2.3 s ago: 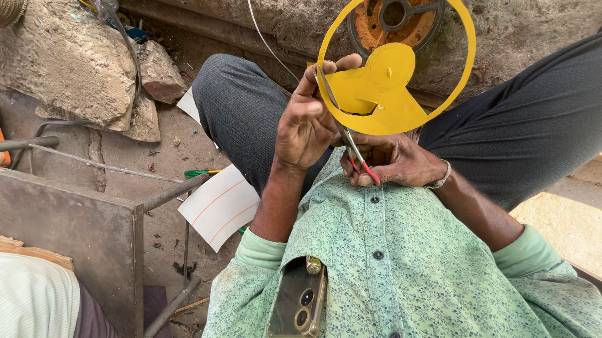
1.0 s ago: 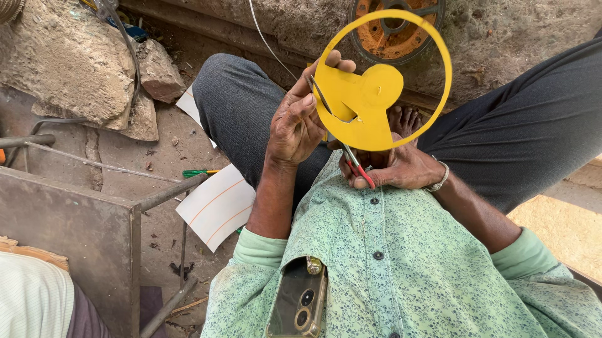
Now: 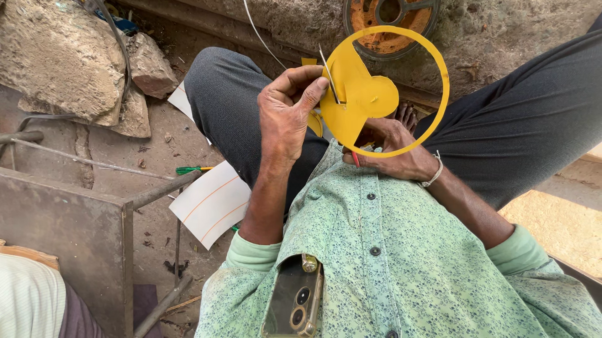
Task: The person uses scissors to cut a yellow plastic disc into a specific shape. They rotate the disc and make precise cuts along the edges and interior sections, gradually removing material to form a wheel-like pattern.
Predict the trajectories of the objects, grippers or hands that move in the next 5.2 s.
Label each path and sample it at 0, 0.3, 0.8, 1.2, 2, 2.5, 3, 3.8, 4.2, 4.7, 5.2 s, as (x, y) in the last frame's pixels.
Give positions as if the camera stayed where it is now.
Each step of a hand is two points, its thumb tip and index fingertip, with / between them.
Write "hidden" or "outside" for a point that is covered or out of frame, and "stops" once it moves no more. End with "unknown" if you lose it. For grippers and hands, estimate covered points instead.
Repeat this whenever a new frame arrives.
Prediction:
yellow plastic disc cutout: (378, 97) (379, 112) (393, 96) (393, 110) (397, 99) (405, 87) (406, 66) (399, 49) (399, 40) (389, 57) (387, 40)
red-handled scissors: (344, 122) (345, 113) (347, 108) (347, 111) (349, 129) (348, 132) (347, 125) (346, 117) (346, 114) (340, 114) (341, 112)
left hand: (324, 84)/(322, 72) (330, 91)/(328, 77) (329, 90)/(330, 79) (334, 93)/(333, 83) (320, 88)/(349, 44) (325, 101)/(336, 42) (333, 102)/(329, 42) (335, 105)/(321, 42) (337, 103)/(319, 42) (316, 70)/(315, 49) (319, 66)/(304, 40)
right hand: (349, 162)/(345, 136) (352, 161)/(348, 129) (352, 162)/(346, 145) (356, 159)/(351, 129) (371, 179)/(345, 140) (363, 176)/(345, 149) (364, 178)/(334, 136) (362, 179)/(331, 133) (359, 179)/(334, 135) (349, 165)/(336, 117) (344, 170)/(327, 118)

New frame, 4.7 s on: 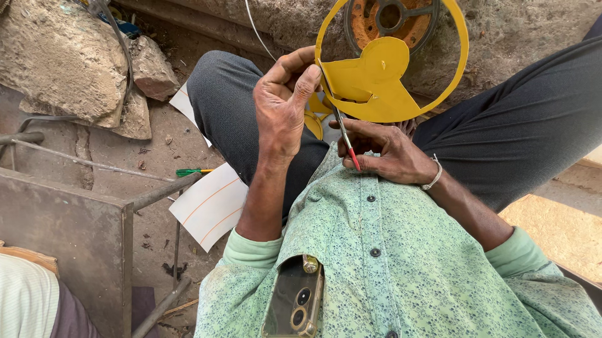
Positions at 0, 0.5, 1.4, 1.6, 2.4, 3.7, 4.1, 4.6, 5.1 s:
yellow plastic disc cutout: (385, 61) (383, 45) (400, 66) (400, 65) (375, 23) (321, 17) (320, 18) (331, 22) (322, 29)
red-handled scissors: (338, 117) (338, 115) (345, 111) (346, 111) (341, 107) stops
left hand: (313, 73)/(313, 54) (316, 70)/(302, 44) (331, 83)/(315, 53) (331, 82)/(315, 54) (321, 78)/(312, 55) (329, 88)/(323, 63) (329, 89)/(323, 64) (335, 94)/(330, 68) (307, 85)/(309, 58)
right hand: (346, 168)/(333, 120) (341, 173)/(324, 121) (342, 161)/(334, 114) (342, 160)/(335, 115) (339, 163)/(330, 112) (334, 165)/(325, 121) (336, 159)/(327, 114) (335, 159)/(330, 105) (336, 160)/(325, 110)

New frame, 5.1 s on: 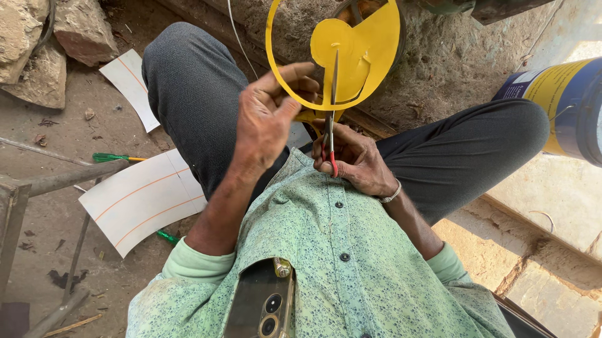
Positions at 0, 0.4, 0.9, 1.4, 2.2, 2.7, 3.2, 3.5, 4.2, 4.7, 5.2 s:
yellow plastic disc cutout: (333, 43) (306, 59) (313, 73) (321, 81) (320, 81) (319, 81) (319, 81) (318, 82) (314, 84) (309, 85) (311, 91)
red-handled scissors: (330, 116) (316, 128) (321, 132) (327, 130) (328, 126) (336, 112) (335, 113) (336, 110) (332, 113) stops
left hand: (305, 90)/(310, 66) (299, 71)/(291, 40) (305, 81)/(301, 54) (312, 89)/(306, 64) (312, 90)/(303, 72) (318, 98)/(306, 64) (316, 98)/(308, 64) (316, 97)/(306, 67) (311, 91)/(304, 71) (304, 88)/(301, 62) (306, 92)/(308, 67)
right hand: (317, 168)/(308, 118) (308, 178)/(298, 131) (309, 177)/(301, 138) (314, 178)/(301, 134) (315, 175)/(305, 125) (321, 167)/(314, 113) (317, 169)/(313, 113) (316, 163)/(315, 111) (314, 166)/(313, 115) (319, 171)/(313, 125) (324, 172)/(319, 129)

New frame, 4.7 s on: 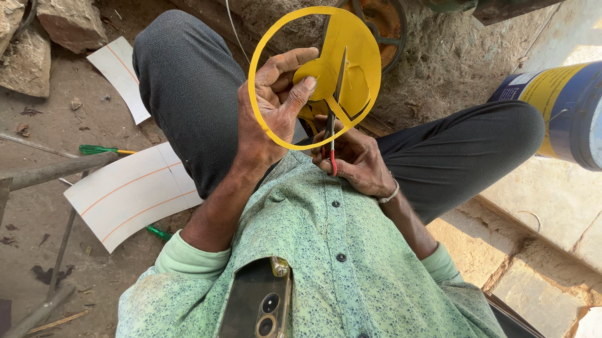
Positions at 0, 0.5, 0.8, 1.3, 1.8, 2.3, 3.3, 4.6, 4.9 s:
yellow plastic disc cutout: (316, 79) (318, 85) (316, 87) (308, 93) (306, 98) (314, 107) (326, 109) (343, 114) (343, 113)
red-handled scissors: (332, 113) (336, 113) (336, 113) (329, 119) (328, 122) (335, 124) (341, 119) (349, 114) (343, 112)
left hand: (311, 82)/(309, 55) (313, 86)/(316, 60) (313, 87)/(317, 62) (304, 93)/(311, 67) (305, 99)/(312, 73) (312, 108)/(318, 86) (322, 100)/(327, 85) (333, 107)/(334, 94) (334, 108)/(333, 96)
right hand: (322, 168)/(316, 120) (327, 168)/(321, 125) (328, 169)/(322, 125) (325, 173)/(318, 133) (320, 173)/(314, 145) (326, 179)/(317, 131) (332, 173)/(323, 129) (329, 162)/(323, 123) (329, 162)/(325, 127)

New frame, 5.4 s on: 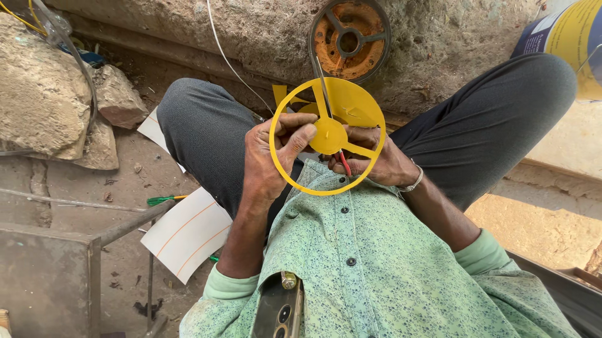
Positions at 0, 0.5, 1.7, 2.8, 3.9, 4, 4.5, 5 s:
yellow plastic disc cutout: (327, 135) (328, 145) (335, 157) (344, 158) (342, 159) (341, 155) (358, 144) (364, 120)
red-handled scissors: (331, 118) (321, 131) (324, 134) (328, 131) (325, 130) stops
left hand: (307, 128)/(310, 115) (302, 107)/(297, 96) (305, 117)/(304, 108) (310, 120)/(310, 111) (302, 117)/(309, 117) (297, 115)/(306, 115) (304, 118)/(308, 116) (308, 123)/(306, 124)
right hand: (338, 171)/(326, 142) (335, 183)/(322, 158) (332, 187)/(319, 153) (336, 186)/(324, 154) (338, 184)/(324, 143) (337, 186)/(325, 144) (331, 184)/(317, 143) (328, 181)/(312, 146)

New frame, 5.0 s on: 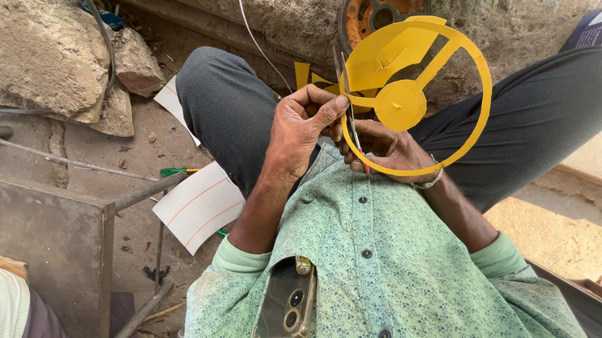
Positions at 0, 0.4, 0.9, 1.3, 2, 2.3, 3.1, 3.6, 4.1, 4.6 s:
yellow plastic disc cutout: (400, 104) (388, 108) (384, 103) (385, 100) (384, 93) (382, 92) (395, 73) (394, 82) (394, 85) (396, 71)
red-handled scissors: (350, 113) (340, 128) (338, 131) (338, 130) (337, 130) (334, 129) (343, 127) stops
left hand: (338, 103)/(336, 105) (316, 81)/(335, 58) (350, 60)/(351, 44) (349, 59)/(351, 41) (344, 55)/(343, 48) (345, 57)/(341, 47) (324, 74)/(337, 24) (332, 94)/(340, 36) (335, 100)/(339, 39) (334, 100)/(335, 38)
right hand: (353, 167)/(339, 129) (353, 181)/(329, 144) (352, 184)/(329, 149) (353, 182)/(329, 143) (351, 183)/(328, 144) (351, 182)/(327, 145) (363, 179)/(334, 145) (370, 184)/(333, 148) (361, 185)/(333, 149) (355, 183)/(334, 142)

